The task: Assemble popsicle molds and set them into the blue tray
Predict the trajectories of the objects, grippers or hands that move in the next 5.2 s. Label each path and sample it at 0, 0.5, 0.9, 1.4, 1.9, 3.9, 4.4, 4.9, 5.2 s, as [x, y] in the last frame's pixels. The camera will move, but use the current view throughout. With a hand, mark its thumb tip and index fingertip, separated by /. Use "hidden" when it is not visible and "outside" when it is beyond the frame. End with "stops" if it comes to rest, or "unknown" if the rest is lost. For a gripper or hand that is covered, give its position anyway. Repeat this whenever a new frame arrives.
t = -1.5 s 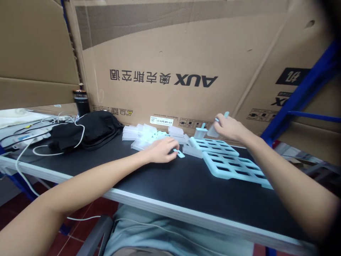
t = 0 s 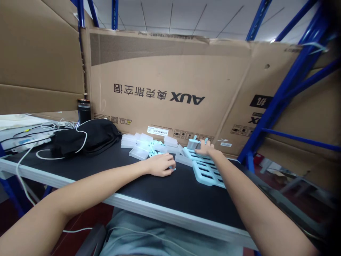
clear popsicle mold: [184, 160] [182, 158] [183, 154] [176, 160] [175, 161] [161, 153] [171, 163] [165, 156] [176, 149]
blue slotted mold lid: [173, 168] [176, 170] [173, 169] [173, 169] [173, 170] [164, 148] [172, 155] [174, 146] [175, 141]
blue popsicle stick: hidden hidden hidden hidden hidden hidden [179, 143] [177, 138] [176, 135]
left hand: [173, 173]/[174, 171] [172, 171]/[177, 172] [170, 173]/[172, 164] [171, 173]/[168, 161] [170, 172]/[167, 160] [165, 156]/[162, 149] [174, 168]/[175, 158] [171, 161]/[170, 155] [174, 162]/[172, 152]
right hand: [194, 151]/[201, 140] [184, 164]/[181, 157] [182, 157]/[181, 153] [176, 162]/[172, 156] [174, 166]/[173, 159] [161, 155]/[158, 153] [176, 148]/[175, 136] [165, 160]/[159, 148] [175, 147]/[170, 140]

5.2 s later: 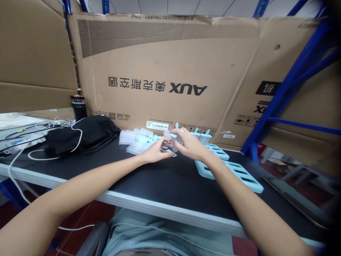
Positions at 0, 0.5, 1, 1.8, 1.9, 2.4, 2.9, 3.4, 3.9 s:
clear popsicle mold: [176, 142] [218, 143] stops
clear popsicle mold: hidden [177, 144] [177, 144] [177, 144] [177, 144] [177, 144] [177, 145] [186, 143] [180, 151]
blue slotted mold lid: [176, 133] [222, 136] [221, 136] [218, 137] stops
blue slotted mold lid: hidden [174, 155] [173, 154] [173, 155] [173, 153] [173, 156] [174, 160] stops
blue popsicle stick: [177, 127] [227, 132] [221, 131] [220, 132] stops
left hand: [175, 155]/[173, 145] [172, 165]/[174, 161] [171, 165]/[173, 165] [171, 164]/[171, 162] [171, 164]/[171, 161] [170, 161]/[172, 157] [173, 162]/[172, 159] [174, 162]/[172, 160] [175, 169]/[172, 156]
right hand: [176, 140]/[170, 133] [218, 136]/[220, 132] [214, 136]/[216, 131] [217, 144]/[219, 133] [221, 139]/[228, 131] [179, 147]/[184, 146] [177, 146]/[184, 147] [179, 147]/[188, 139] [176, 156]/[177, 148]

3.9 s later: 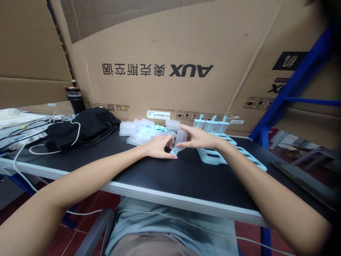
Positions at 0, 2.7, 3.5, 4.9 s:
clear popsicle mold: [181, 139] [158, 119] [153, 115] [160, 124]
blue slotted mold lid: [175, 151] [169, 122] [163, 113] [170, 122]
left hand: [176, 158]/[173, 145] [167, 127]/[164, 116] [160, 118]/[160, 118] [168, 132]/[168, 123]

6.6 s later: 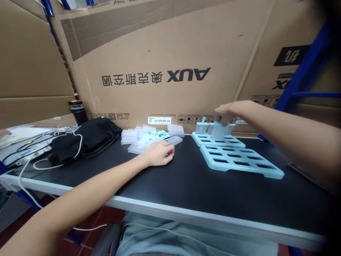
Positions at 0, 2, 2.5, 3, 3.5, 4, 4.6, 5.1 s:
clear popsicle mold: [220, 131] hidden [234, 130] stops
clear popsicle mold: [174, 140] [174, 140] [178, 140] [182, 134] [189, 137] [181, 140] [176, 147] [175, 149]
blue slotted mold lid: [224, 124] hidden [236, 126] stops
left hand: [172, 155]/[172, 155] [173, 158]/[177, 159] [171, 155]/[175, 157] [173, 161]/[178, 160] [173, 156]/[174, 154] [174, 157]/[172, 148] [173, 158]/[168, 146] [174, 159]/[169, 147]

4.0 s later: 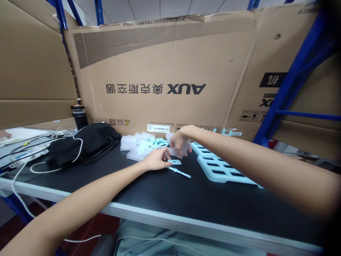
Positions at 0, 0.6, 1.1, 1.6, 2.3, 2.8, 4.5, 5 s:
clear popsicle mold: [180, 149] [176, 155] [174, 157] [173, 156] [172, 155] [174, 153] [181, 157] [220, 133]
blue slotted mold lid: [174, 162] [175, 163] [174, 164] [173, 163] hidden hidden [170, 148] [223, 123]
blue popsicle stick: [180, 172] [180, 172] [180, 172] [180, 172] [180, 172] [184, 171] [171, 149] [232, 120]
left hand: [172, 165]/[170, 156] [171, 166]/[166, 154] [172, 167]/[167, 155] [172, 166]/[167, 156] [171, 163]/[166, 156] [173, 167]/[172, 166] [173, 148]/[172, 147] [175, 153]/[179, 146]
right hand: [182, 160]/[177, 155] [180, 163]/[174, 156] [178, 166]/[171, 157] [177, 165]/[170, 157] [174, 164]/[169, 157] [176, 164]/[173, 157] [173, 159]/[175, 151] [220, 127]/[226, 121]

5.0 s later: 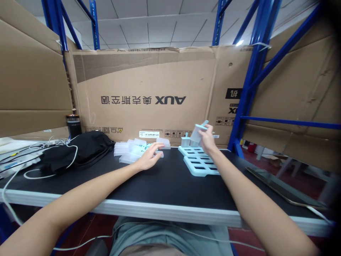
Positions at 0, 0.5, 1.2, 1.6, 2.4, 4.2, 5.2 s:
clear popsicle mold: [197, 134] [204, 144] [202, 144] [200, 143] [199, 144] [192, 143] [192, 143]
clear popsicle mold: hidden hidden hidden hidden hidden [159, 157] [141, 136]
blue slotted mold lid: [201, 127] [204, 139] [202, 139] hidden hidden [193, 139] [193, 139]
blue popsicle stick: [205, 124] [206, 135] [204, 135] hidden hidden [193, 136] [193, 136]
left hand: [162, 153]/[166, 147] [163, 158]/[167, 155] [162, 162]/[166, 158] [162, 163]/[167, 160] [164, 165]/[167, 163] [156, 161]/[157, 156] [139, 130]/[135, 128]
right hand: [198, 130]/[203, 125] [197, 142]/[207, 137] [197, 141]/[203, 136] [194, 140]/[199, 136] [194, 141]/[203, 136] unknown

